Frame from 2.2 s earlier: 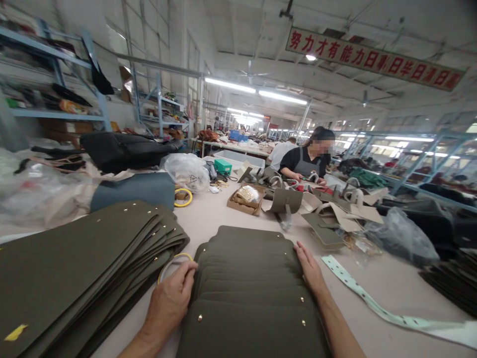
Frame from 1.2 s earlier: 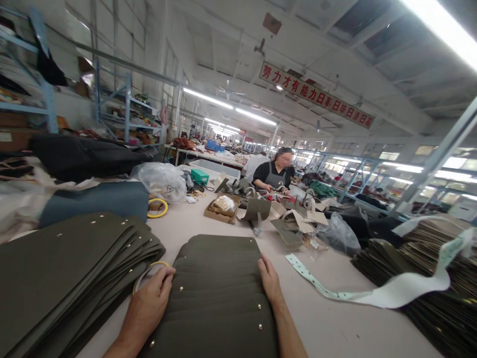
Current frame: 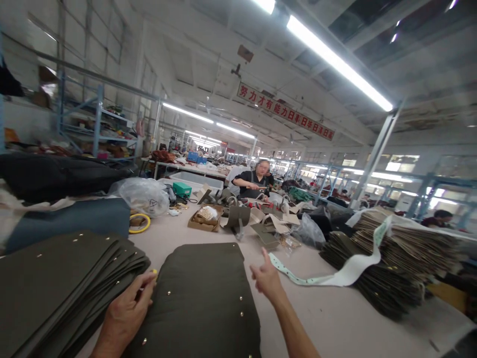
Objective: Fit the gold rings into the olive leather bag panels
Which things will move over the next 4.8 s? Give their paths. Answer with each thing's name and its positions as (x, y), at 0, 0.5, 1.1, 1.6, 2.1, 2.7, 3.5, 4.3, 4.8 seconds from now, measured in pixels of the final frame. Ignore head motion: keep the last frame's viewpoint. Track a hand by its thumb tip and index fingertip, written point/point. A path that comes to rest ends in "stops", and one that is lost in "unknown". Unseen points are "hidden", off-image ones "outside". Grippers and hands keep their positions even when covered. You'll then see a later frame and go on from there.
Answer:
yellow tape roll: (148, 281) (151, 288) outside outside outside (231, 357) (219, 332) (219, 330) (221, 323)
left hand: (156, 283)/(156, 278) (161, 290)/(162, 283) outside outside outside outside (235, 355)/outside (231, 354)/outside (234, 338)/(241, 328)
right hand: (253, 267)/(258, 250) (234, 336)/(228, 320) outside outside outside (252, 357)/outside (253, 357)/outside outside outside

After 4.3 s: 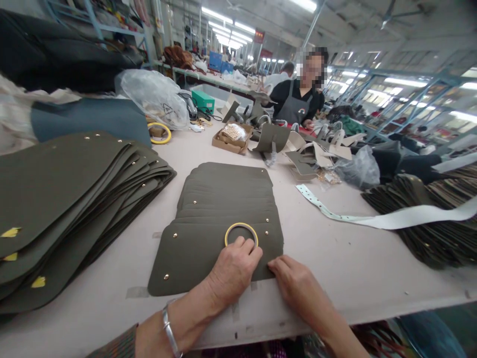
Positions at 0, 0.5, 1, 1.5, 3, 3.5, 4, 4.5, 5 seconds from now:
yellow tape roll: (241, 239) (245, 242) (246, 253) (246, 245) (239, 248) (239, 245) (239, 242) (246, 246) (240, 254)
left hand: (252, 258)/(254, 262) (259, 258)/(268, 251) (260, 269)/(267, 251) (264, 266)/(261, 274) (248, 256)/(254, 263) unknown
right hand: (276, 268)/(267, 271) (274, 285)/(272, 291) (273, 272)/(262, 273) (268, 265)/(266, 270) (271, 255)/(265, 263) unknown

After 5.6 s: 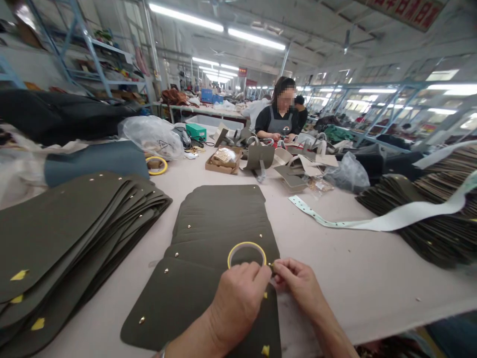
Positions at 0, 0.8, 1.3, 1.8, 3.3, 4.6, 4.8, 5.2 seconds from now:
yellow tape roll: (247, 259) (239, 258) (236, 260) (233, 252) (238, 257) (233, 261) (233, 254) (241, 258)
left hand: (264, 279)/(265, 285) (254, 278)/(256, 281) (244, 269)/(252, 274) (243, 262)/(254, 261) (255, 275)/(255, 281) (250, 270)/(250, 274) (249, 265)/(251, 267) (256, 272)/(261, 250)
right hand: (273, 263)/(274, 271) (271, 262)/(269, 258) (270, 265)/(266, 269) (271, 276)/(267, 283) (264, 248)/(265, 253) (262, 254)/(263, 260) (264, 276)/(265, 285) (265, 271)/(256, 269)

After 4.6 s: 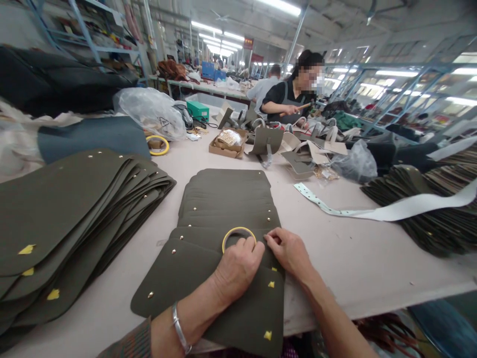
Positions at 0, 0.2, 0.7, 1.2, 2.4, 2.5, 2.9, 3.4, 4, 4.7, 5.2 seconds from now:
yellow tape roll: (239, 243) (240, 236) (249, 240) (247, 242) (238, 236) (238, 237) (238, 238) (246, 234) (251, 240) (247, 234) (243, 235)
left hand: (256, 252)/(256, 255) (257, 247)/(258, 249) (264, 254)/(270, 233) (263, 252)/(261, 259) (253, 250)/(253, 253) (254, 250)/(253, 253) (256, 250)/(255, 254) (259, 245)/(266, 239) (264, 251)/(268, 248) (261, 251)/(262, 256) (256, 253)/(257, 256)
right hand: (268, 237)/(268, 242) (269, 257)/(269, 265) (273, 253)/(265, 251) (273, 255)/(269, 258) (279, 251)/(278, 246) (282, 253)/(280, 255) (277, 253)/(275, 258) (280, 259)/(276, 264) (274, 252)/(269, 255) (279, 236)/(277, 241) (272, 238)/(269, 241)

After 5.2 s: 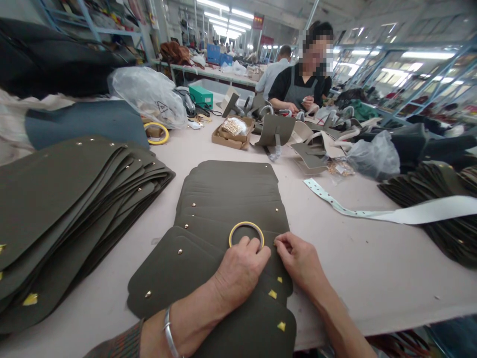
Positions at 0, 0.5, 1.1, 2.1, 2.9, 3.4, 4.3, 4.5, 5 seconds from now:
yellow tape roll: (246, 237) (243, 242) (249, 239) (256, 241) (247, 232) (247, 234) (257, 239) stops
left hand: (260, 258)/(262, 260) (257, 259)/(259, 263) (261, 254)/(272, 245) (273, 259)/(271, 268) (262, 249)/(262, 253) (265, 249)/(264, 251) (270, 253)/(279, 234) (272, 255)/(280, 241) (273, 253)/(272, 259)
right hand: (278, 241)/(275, 244) (280, 246)/(277, 247) (281, 257)/(276, 257) (281, 252)/(278, 259) (285, 243)/(285, 239) (284, 245)/(281, 249) (285, 253)/(277, 245) (282, 254)/(273, 254) (282, 239)/(280, 244)

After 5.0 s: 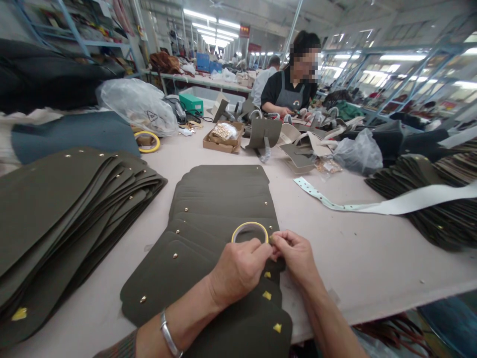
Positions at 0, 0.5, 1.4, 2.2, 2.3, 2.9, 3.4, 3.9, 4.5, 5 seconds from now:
yellow tape roll: (250, 237) (242, 229) (241, 230) (237, 236) (239, 235) (246, 237) (246, 234) (240, 227) (238, 228) (238, 232)
left hand: (263, 250)/(263, 257) (256, 249)/(256, 251) (256, 248)/(255, 250) (254, 249)/(254, 251) (255, 249)/(258, 248) (260, 253)/(266, 242) (261, 248)/(260, 253) (255, 246)/(254, 248) stops
right hand: (272, 236)/(271, 241) (270, 227)/(268, 231) (268, 227)/(267, 231) (269, 253)/(268, 256) (274, 249)/(270, 252) (269, 251)/(261, 253) (269, 238)/(270, 244) (272, 229)/(270, 234) (273, 231)/(272, 236) (271, 233)/(271, 239)

